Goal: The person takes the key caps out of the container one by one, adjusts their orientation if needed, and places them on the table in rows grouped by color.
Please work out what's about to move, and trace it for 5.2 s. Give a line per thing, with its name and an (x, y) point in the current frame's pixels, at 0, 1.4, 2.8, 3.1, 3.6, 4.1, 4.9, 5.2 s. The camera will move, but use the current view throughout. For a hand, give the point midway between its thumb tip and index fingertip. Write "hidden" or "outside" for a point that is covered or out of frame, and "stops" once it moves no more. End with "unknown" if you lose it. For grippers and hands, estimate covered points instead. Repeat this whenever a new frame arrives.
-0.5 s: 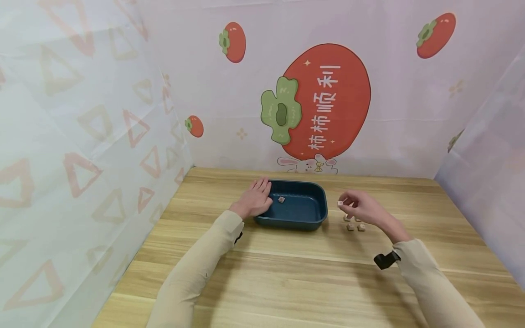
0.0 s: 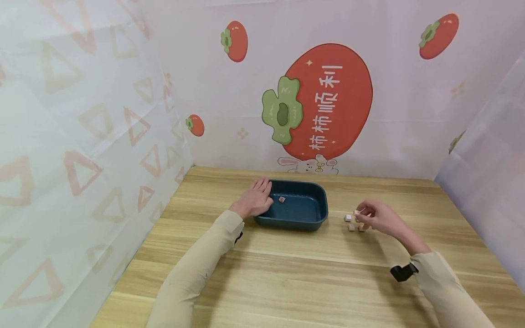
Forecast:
pink key cap: (357, 212) (374, 228) stops
right hand: (358, 216) (375, 231) (349, 212) (340, 209) (324, 204) (309, 201) (290, 200) (287, 202)

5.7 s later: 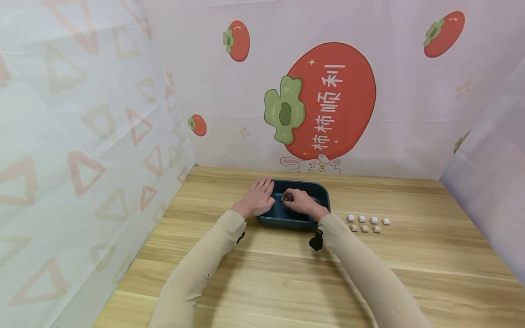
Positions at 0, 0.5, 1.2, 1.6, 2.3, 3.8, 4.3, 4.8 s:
pink key cap: (284, 199) (285, 198) (286, 198) (287, 199) (294, 199) (315, 195) (328, 199) (345, 204)
right hand: (283, 201) (281, 198) (283, 201) (284, 201) (290, 200) (312, 198) (326, 203) (344, 207)

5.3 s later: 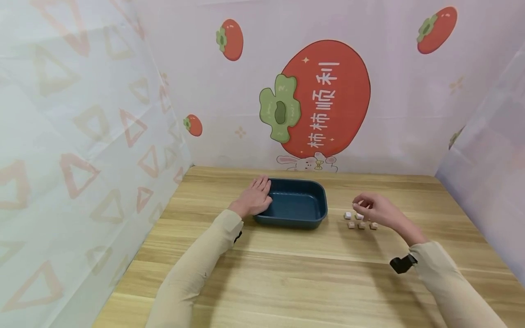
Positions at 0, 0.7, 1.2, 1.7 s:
pink key cap: (355, 205) (377, 216) (382, 222) (385, 225)
right hand: (355, 208) (377, 219) (381, 225) (383, 227)

